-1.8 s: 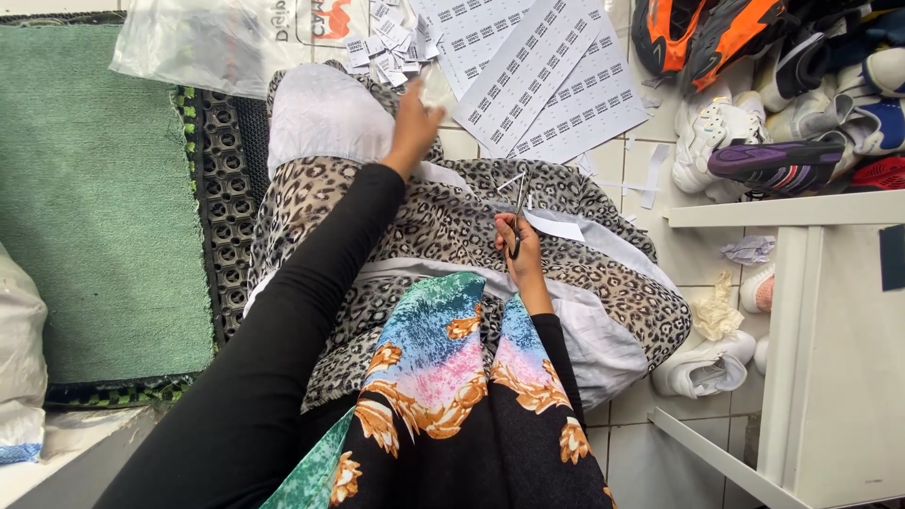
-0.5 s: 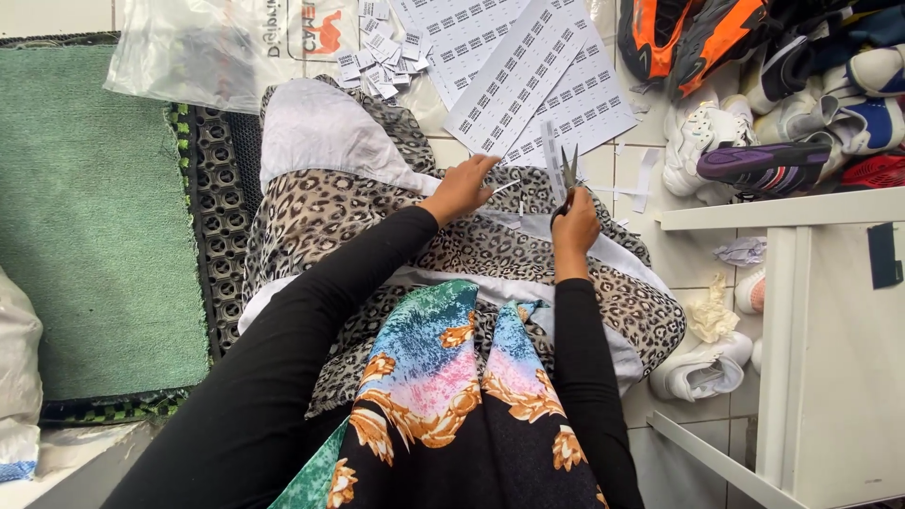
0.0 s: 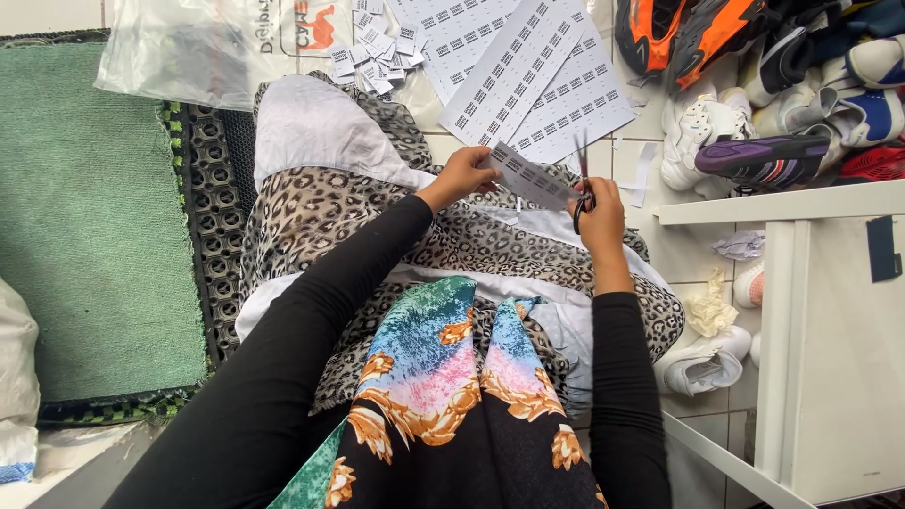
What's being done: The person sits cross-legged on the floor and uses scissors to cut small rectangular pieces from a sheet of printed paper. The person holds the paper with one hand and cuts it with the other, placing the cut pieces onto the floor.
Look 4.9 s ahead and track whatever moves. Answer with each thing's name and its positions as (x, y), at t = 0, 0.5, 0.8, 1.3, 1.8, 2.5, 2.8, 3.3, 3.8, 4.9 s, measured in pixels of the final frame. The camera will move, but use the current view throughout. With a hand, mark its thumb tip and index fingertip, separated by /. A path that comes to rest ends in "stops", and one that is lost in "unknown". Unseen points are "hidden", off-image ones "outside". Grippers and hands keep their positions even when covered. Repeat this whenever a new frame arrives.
black-handled scissors: (584, 184) (495, 244) (495, 239) (564, 216) (576, 197) (549, 237) (550, 235) (550, 236) (552, 237) (562, 230)
printed paper label strip: (532, 178) (506, 184) (508, 186) (504, 190) (509, 224) (511, 240) (511, 250) (511, 254) (518, 259) (517, 169)
left hand: (500, 175)/(503, 166) (478, 192)/(477, 162) (479, 185)/(482, 160) (496, 172)/(496, 168) (524, 189)/(519, 176) (540, 206)/(535, 196) (543, 209)/(536, 201) (541, 212)/(532, 206) (546, 211)/(537, 205) (474, 175)/(462, 144)
right hand: (570, 204)/(578, 191) (474, 256)/(479, 252) (479, 246)/(478, 250) (530, 225)/(537, 215) (536, 196)/(555, 187) (530, 254)/(527, 233) (535, 250)/(528, 230) (540, 249)/(528, 235) (537, 243)/(527, 222) (529, 232)/(542, 220)

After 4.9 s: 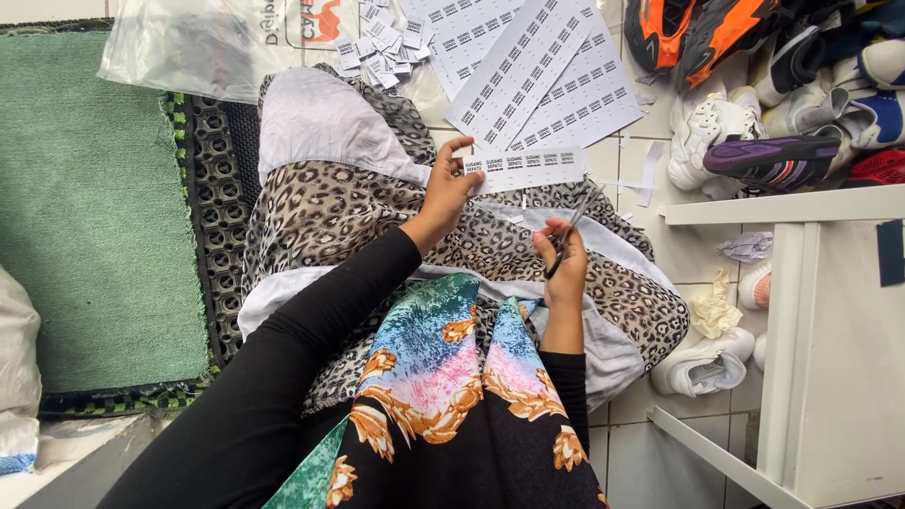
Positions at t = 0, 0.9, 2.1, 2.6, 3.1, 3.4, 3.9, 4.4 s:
black-handled scissors: (568, 230) (517, 236) (528, 233) (525, 227) (523, 228) (512, 231) (502, 238) (504, 236)
printed paper label strip: (525, 168) (501, 183) (526, 190) (519, 185) (516, 182) (518, 177) (539, 190) (532, 199)
left hand: (481, 174)/(469, 142) (479, 193)/(481, 165) (481, 195)/(485, 174) (478, 193)/(484, 170) (479, 193)/(482, 167) (479, 182)/(482, 169) (489, 185)/(492, 181) (496, 200)/(493, 192)
right hand: (535, 232)/(548, 221) (495, 243)/(514, 223) (494, 241)/(517, 231) (499, 240)/(516, 223) (497, 240)/(513, 225) (477, 252)/(502, 235) (486, 247)/(487, 247) (492, 245)/(487, 239)

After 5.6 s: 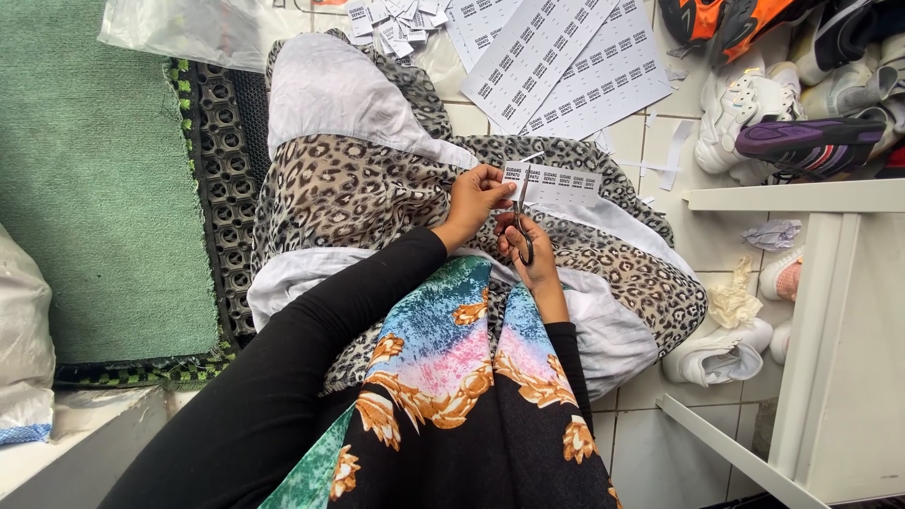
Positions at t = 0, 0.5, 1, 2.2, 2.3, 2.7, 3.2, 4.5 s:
printed paper label strip: (552, 185) (553, 184) (554, 183) (557, 191) (552, 194) (552, 194) (552, 194) (534, 193)

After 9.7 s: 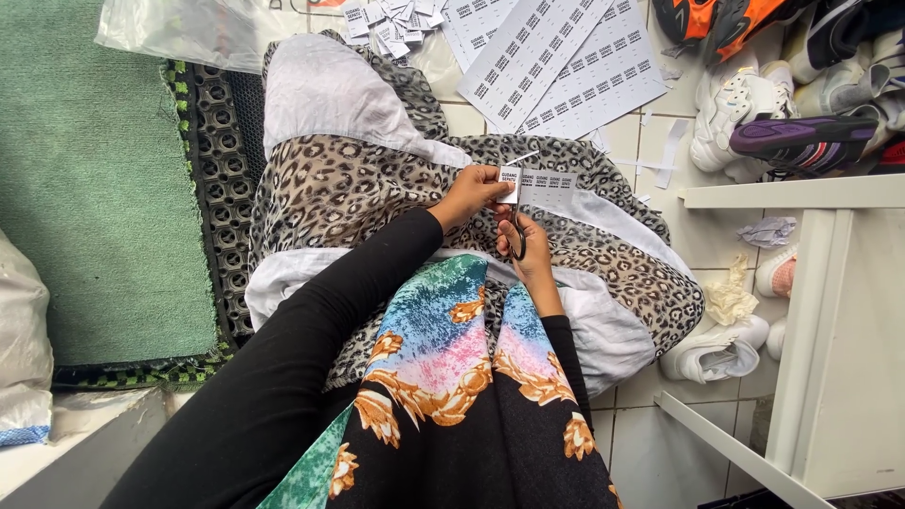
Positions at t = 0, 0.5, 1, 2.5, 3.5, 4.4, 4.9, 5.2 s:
black-handled scissors: (515, 213) (515, 213) (521, 211) (536, 216) (540, 212) (593, 222) (568, 214) (572, 213)
printed paper label strip: (547, 188) (547, 188) (547, 188) (547, 188) (523, 185) (545, 194) (527, 188) (523, 184)
left hand: (513, 187)/(511, 188) (513, 189)/(507, 192) (514, 191)/(510, 192) (465, 110)/(469, 115) (488, 180)/(499, 166) (504, 207)/(524, 163) (509, 184)/(508, 165) (511, 179)/(505, 171)
right hand: (500, 217)/(498, 222) (502, 214)/(500, 221) (505, 213)/(504, 218) (513, 213)/(516, 209) (516, 211)/(519, 208) (568, 213)/(582, 214) (541, 207)/(556, 206) (544, 206)/(559, 204)

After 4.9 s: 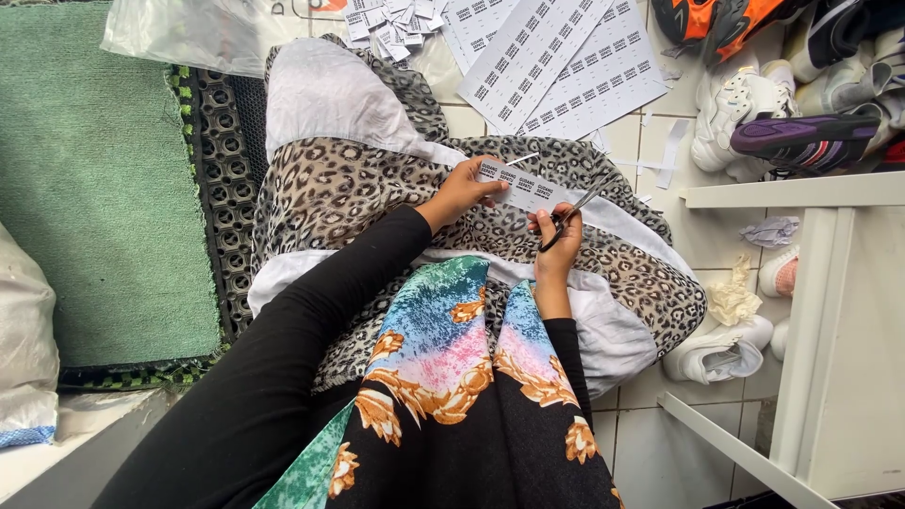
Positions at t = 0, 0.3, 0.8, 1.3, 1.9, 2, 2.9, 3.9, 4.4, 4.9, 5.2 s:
black-handled scissors: (568, 215) (572, 214) (547, 217) (530, 226) (532, 217) (532, 217) (533, 215) (534, 216) (536, 216) (569, 200) (572, 194)
printed paper label strip: (525, 189) (520, 186) (506, 170) (504, 162) (507, 167) (508, 167) (506, 166) (507, 171) stops
left hand: (508, 186)/(508, 167) (510, 181)/(504, 173) (511, 178)/(505, 182) (520, 182)/(512, 177) (528, 196)/(520, 190) (529, 196)/(521, 190) (529, 194)/(522, 192) (529, 199)/(522, 197) stops
right hand: (541, 209)/(556, 208) (544, 208)/(558, 205) (526, 211)/(533, 204) (513, 227)/(511, 211) (517, 225)/(513, 209) (516, 225)/(512, 209) (518, 224)/(511, 214) (521, 218)/(512, 222) (521, 215)/(516, 221) (540, 198)/(556, 192) (540, 196)/(559, 188)

